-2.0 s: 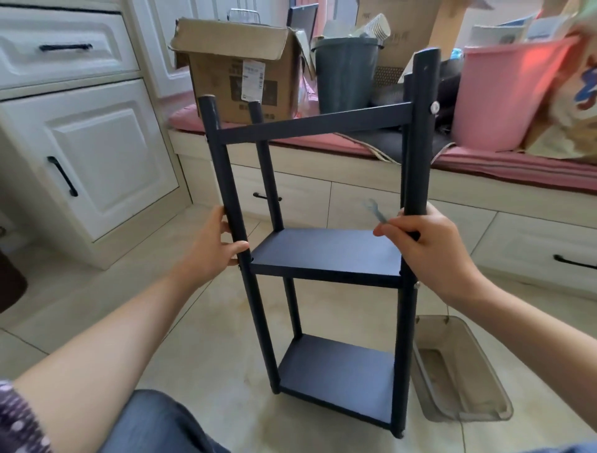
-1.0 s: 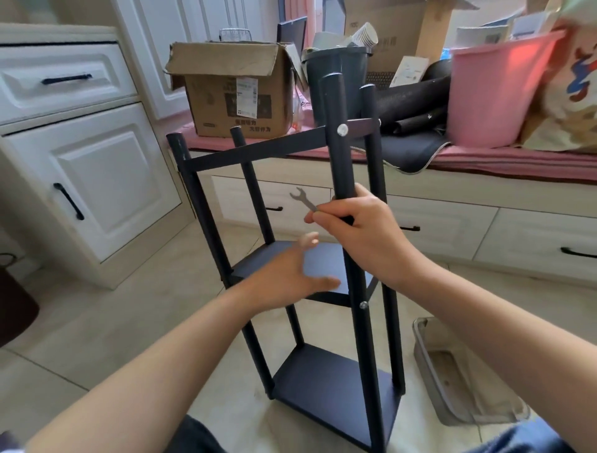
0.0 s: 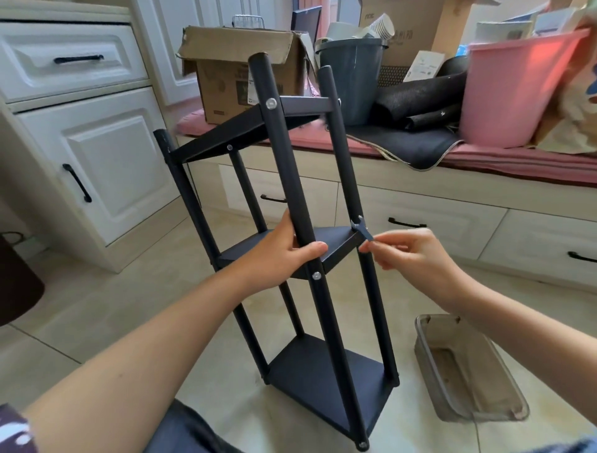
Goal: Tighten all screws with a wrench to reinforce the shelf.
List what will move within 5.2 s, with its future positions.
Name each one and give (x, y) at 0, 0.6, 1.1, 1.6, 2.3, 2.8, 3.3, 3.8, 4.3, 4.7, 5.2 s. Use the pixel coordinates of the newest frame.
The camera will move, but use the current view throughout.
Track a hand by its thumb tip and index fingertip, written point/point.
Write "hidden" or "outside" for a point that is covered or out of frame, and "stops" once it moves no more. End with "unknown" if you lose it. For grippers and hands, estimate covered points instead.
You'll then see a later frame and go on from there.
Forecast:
black three-tier shelf: (297, 248) (295, 245) (281, 244) (280, 244) (290, 242) (292, 242) (286, 242) (283, 244) (288, 243) (290, 242) (292, 241)
small metal wrench: (364, 231) (316, 283) (292, 279) (286, 275) (286, 276) (284, 274) (288, 271) (284, 269) (282, 271) (285, 271) (288, 272)
left hand: (328, 241)/(312, 218) (300, 236)/(283, 202) (278, 233)/(270, 202) (273, 232)/(268, 199) (276, 230)/(275, 200) (275, 226)/(274, 197) (272, 228)/(268, 197) (270, 228)/(266, 195) (273, 229)/(270, 194) stops
right hand: (368, 243)/(359, 248) (329, 293)/(315, 300) (300, 284)/(288, 288) (294, 283)/(283, 284) (280, 273)/(275, 271) (278, 270)/(274, 269) (298, 276)/(287, 275) (288, 271)/(279, 269) (281, 271)/(276, 266) (274, 273)/(269, 264) (279, 271)/(273, 268)

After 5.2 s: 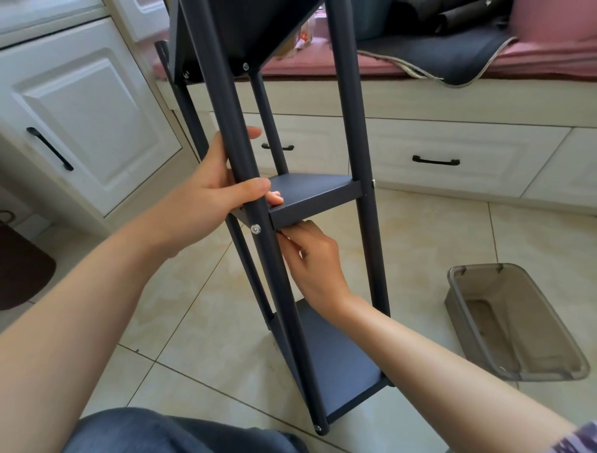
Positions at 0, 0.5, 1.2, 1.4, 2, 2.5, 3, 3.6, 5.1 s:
black three-tier shelf: (291, 194) (285, 196) (281, 196) (282, 196) (288, 196) (295, 196) (293, 198) (299, 201) (310, 207)
small metal wrench: (291, 234) (296, 234) (281, 231) (281, 231) (290, 244) (308, 244) (327, 243) (371, 137) (327, 63)
left hand: (265, 179)/(260, 131) (265, 179)/(256, 131) (260, 178)/(250, 129) (260, 179)/(253, 129) (261, 177)/(259, 129) (280, 181)/(271, 138) (284, 184)/(261, 120) (274, 193)/(250, 123) (241, 187)/(218, 137)
right hand: (280, 234)/(273, 230) (310, 246)/(300, 248) (286, 232)/(281, 236) (280, 232)/(278, 239) (272, 231)/(266, 223) (278, 230)/(271, 223) (345, 245)/(343, 256) (377, 154)/(367, 174) (334, 91)/(321, 93)

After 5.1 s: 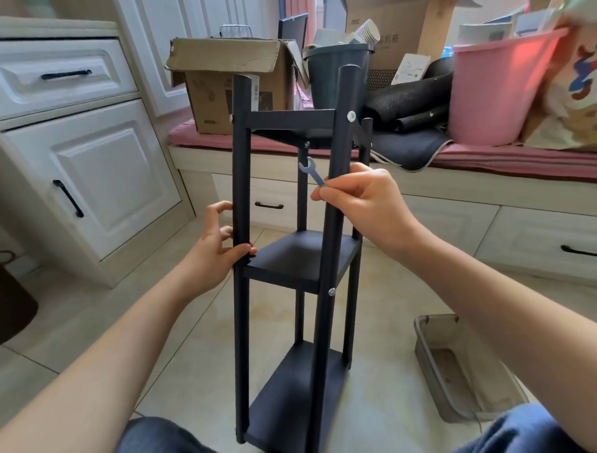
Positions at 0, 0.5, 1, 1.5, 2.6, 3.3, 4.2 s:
black three-tier shelf: (300, 260) (303, 256) (305, 259) (302, 252) (297, 248) (291, 248) (297, 245)
small metal wrench: (314, 174) (306, 175) (302, 176) (346, 230) (296, 288) (281, 284) (285, 289)
left hand: (249, 243)/(236, 207) (277, 225)/(253, 185) (333, 258)/(330, 237) (309, 247)/(313, 233) (282, 241)/(286, 220) (277, 244)/(277, 219) (274, 240)/(274, 209)
right hand: (319, 189)/(310, 189) (311, 191)/(304, 186) (307, 191)/(298, 191) (353, 241)/(346, 246) (302, 296)/(292, 304) (287, 288)/(278, 289) (269, 278)/(266, 272)

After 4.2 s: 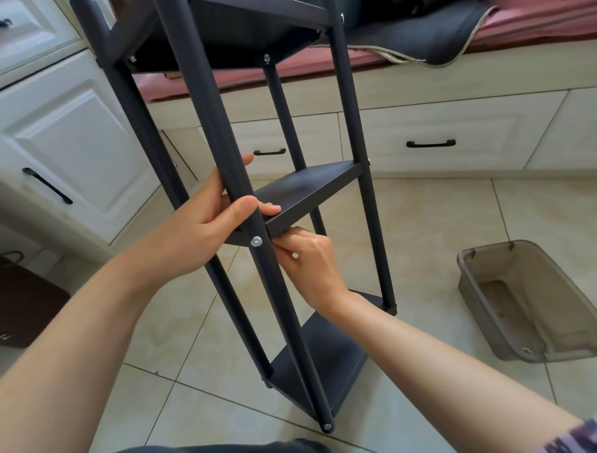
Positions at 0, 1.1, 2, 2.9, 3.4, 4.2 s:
small metal wrench: (292, 252) (285, 240) (286, 250) (295, 241) (294, 240) hidden
left hand: (254, 193)/(251, 149) (256, 195)/(254, 144) (261, 189)/(259, 141) (264, 187)/(263, 141) (258, 188)/(256, 144) (256, 190)/(255, 145)
right hand: (268, 242)/(264, 235) (291, 247)/(281, 244) (272, 243)/(272, 242) (300, 246)/(295, 249) (301, 242)/(294, 243) (282, 240)/(277, 244)

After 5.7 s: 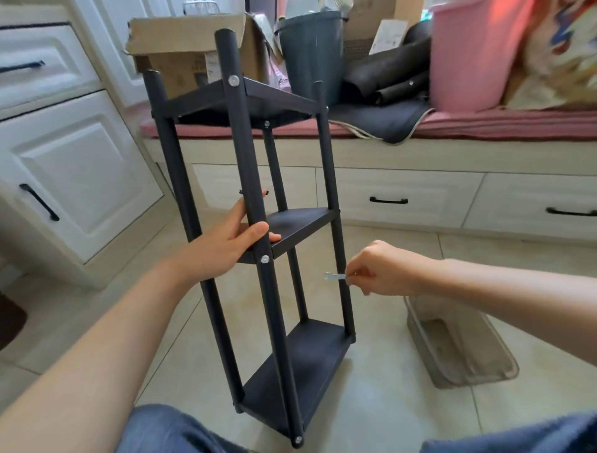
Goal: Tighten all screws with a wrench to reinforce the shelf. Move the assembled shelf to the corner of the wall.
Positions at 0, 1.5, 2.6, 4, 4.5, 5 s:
black three-tier shelf: (282, 230) (325, 225) (284, 245) (260, 244) (260, 239) (255, 193)
small metal wrench: (336, 276) (402, 344) hidden hidden hidden hidden
left hand: (265, 219)/(265, 186) (304, 215)/(299, 201) (271, 214)/(260, 173) (198, 247)/(184, 225) (126, 171)/(155, 178) (169, 168)/(176, 176)
right hand: (349, 276)/(351, 286) (408, 337)/(403, 348) (343, 192)/(358, 186) (342, 212)/(346, 207) (358, 121)/(339, 143) (315, 118)/(313, 123)

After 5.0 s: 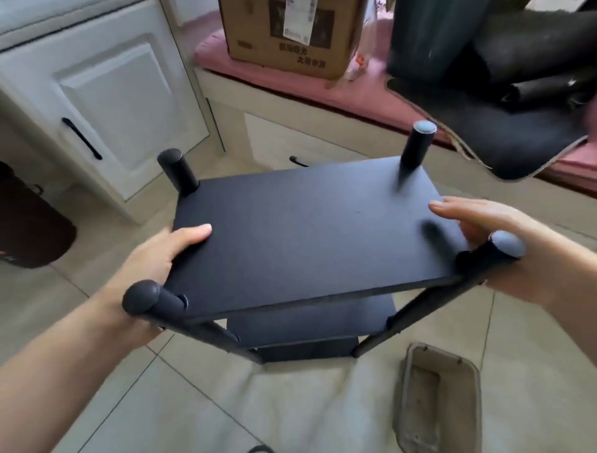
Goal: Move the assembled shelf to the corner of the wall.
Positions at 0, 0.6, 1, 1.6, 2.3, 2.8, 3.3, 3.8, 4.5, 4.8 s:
black three-tier shelf: (308, 266) (312, 258) (312, 253) (290, 256) hidden hidden hidden hidden hidden hidden
left hand: (210, 226)/(218, 228) (187, 273)/(203, 244) (207, 291)/(179, 253) (141, 222)/(133, 208) unknown
right hand: (424, 206)/(417, 213) (430, 230)/(420, 213) (445, 264)/(452, 233) (442, 218)/(432, 184) unknown

